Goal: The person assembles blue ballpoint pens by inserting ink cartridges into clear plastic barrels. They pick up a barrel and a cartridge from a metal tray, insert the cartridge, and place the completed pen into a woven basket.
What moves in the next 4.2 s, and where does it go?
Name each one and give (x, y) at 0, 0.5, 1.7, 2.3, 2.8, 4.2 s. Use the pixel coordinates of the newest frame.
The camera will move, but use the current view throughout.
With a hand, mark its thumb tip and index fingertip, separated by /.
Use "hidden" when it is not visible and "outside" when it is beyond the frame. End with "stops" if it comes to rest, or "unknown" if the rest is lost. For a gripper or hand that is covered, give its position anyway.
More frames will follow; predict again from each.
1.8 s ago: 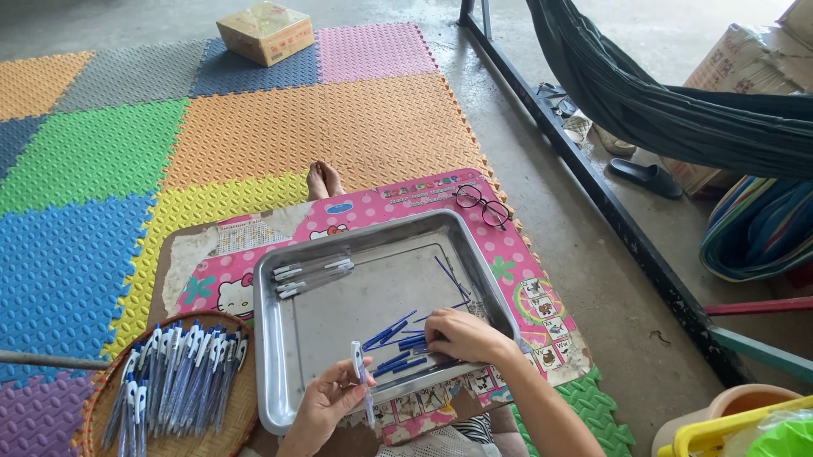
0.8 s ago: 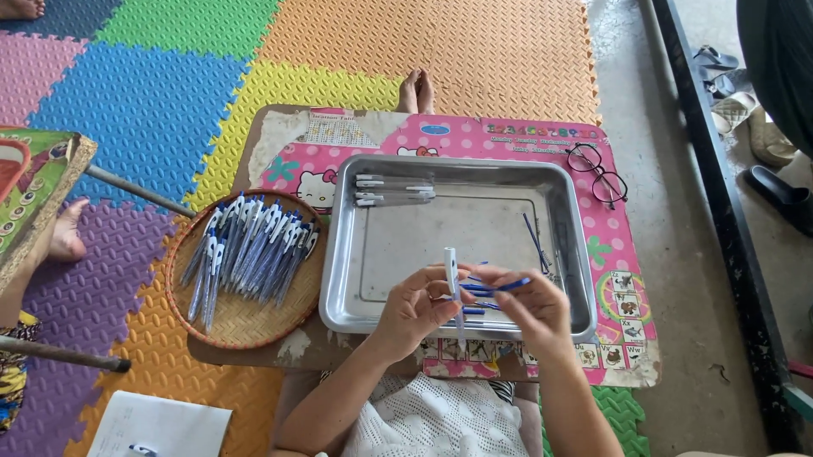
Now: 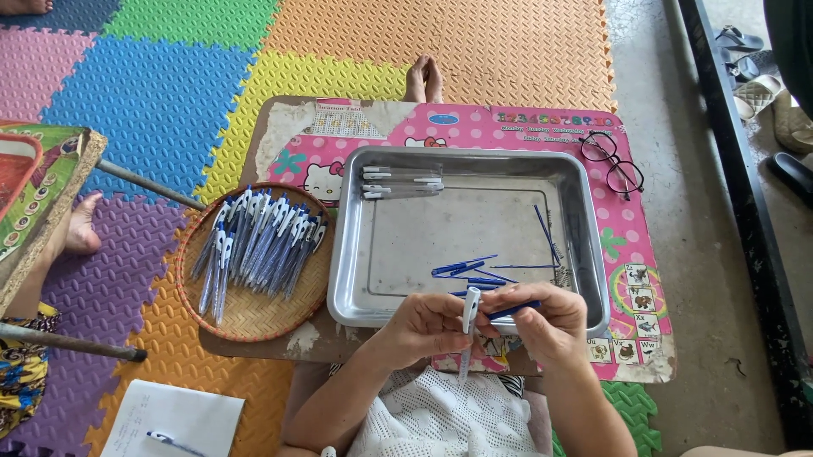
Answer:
clear pen barrel with white clip: (467, 330) (461, 343) (471, 346) (467, 346) (467, 347) (473, 308)
short blue pen plunger: (512, 310) (508, 301) hidden (497, 287) hidden (488, 281)
left hand: (471, 343)/(484, 318) (458, 353)/(476, 331) (473, 351)/(494, 329) (461, 351)/(495, 332) (461, 351)/(494, 332) (467, 329)/(477, 308)
right hand: (522, 311)/(507, 296) (536, 283)/(514, 288) (506, 273)/(484, 304) (505, 279)/(489, 281) (499, 282)/(497, 289) (462, 310)/(451, 277)

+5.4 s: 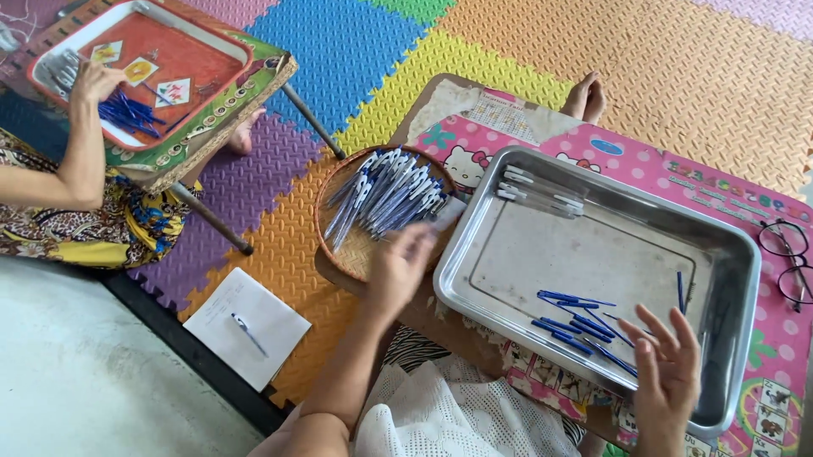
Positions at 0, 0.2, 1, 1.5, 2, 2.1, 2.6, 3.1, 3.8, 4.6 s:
clear pen barrel with white clip: (436, 225) (353, 213) hidden hidden hidden hidden hidden hidden hidden hidden
thin blue ink cartridge: hidden hidden (618, 328) (626, 328) (681, 351) (698, 357) (781, 404) (773, 404) (729, 381) (742, 396)
left hand: (430, 240)/(430, 230) (358, 221)/(354, 209) (510, 297)/(521, 289) (545, 295)/(550, 294) (556, 303)/(556, 298) (558, 298)/(559, 295) (623, 331)/(634, 328) (630, 342)/(641, 334) (614, 323)/(638, 320) (596, 298)/(605, 294)
right hand: (641, 345)/(668, 309) (653, 345)/(674, 314) (684, 357)/(688, 343) (635, 352)/(632, 333) (663, 361)/(682, 342) (682, 364)/(705, 349) (793, 419)/(799, 413) (780, 410)/(788, 404) (719, 379)/(728, 374) (735, 396)/(746, 392)

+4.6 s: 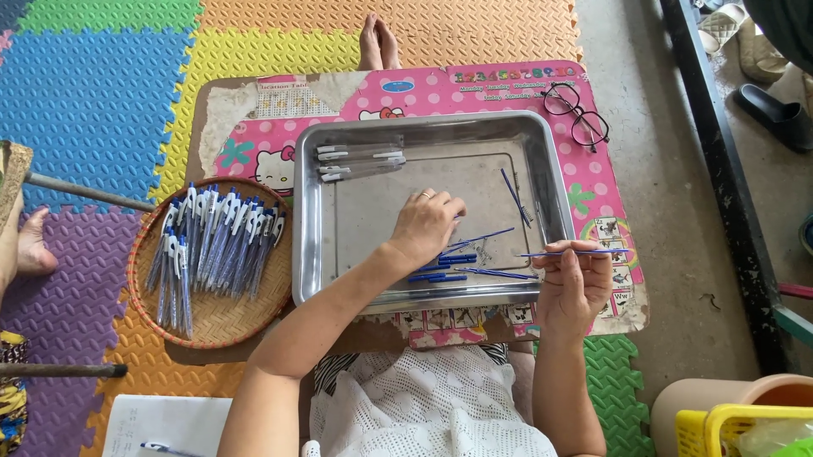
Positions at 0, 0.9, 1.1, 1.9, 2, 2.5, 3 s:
thin blue ink cartridge: (574, 253) (565, 277) (559, 279) (536, 241) (550, 242) (551, 250) (557, 254)
clear pen barrel with white clip: (360, 174) (360, 174) (360, 174) (360, 174) (360, 174) (363, 168) (369, 160)
left hand: (457, 225)/(462, 218) (483, 275)/(488, 265) (477, 280)/(484, 268) (450, 220)/(457, 199) (434, 222)/(437, 211) (367, 180)/(374, 164) (376, 173)/(366, 155)
right hand: (572, 254)/(577, 246) (585, 277)/(571, 268) (575, 285)/(563, 275) (548, 250)/(543, 236) (562, 250)/(557, 235) (566, 260)/(560, 242) (569, 262)/(561, 247)

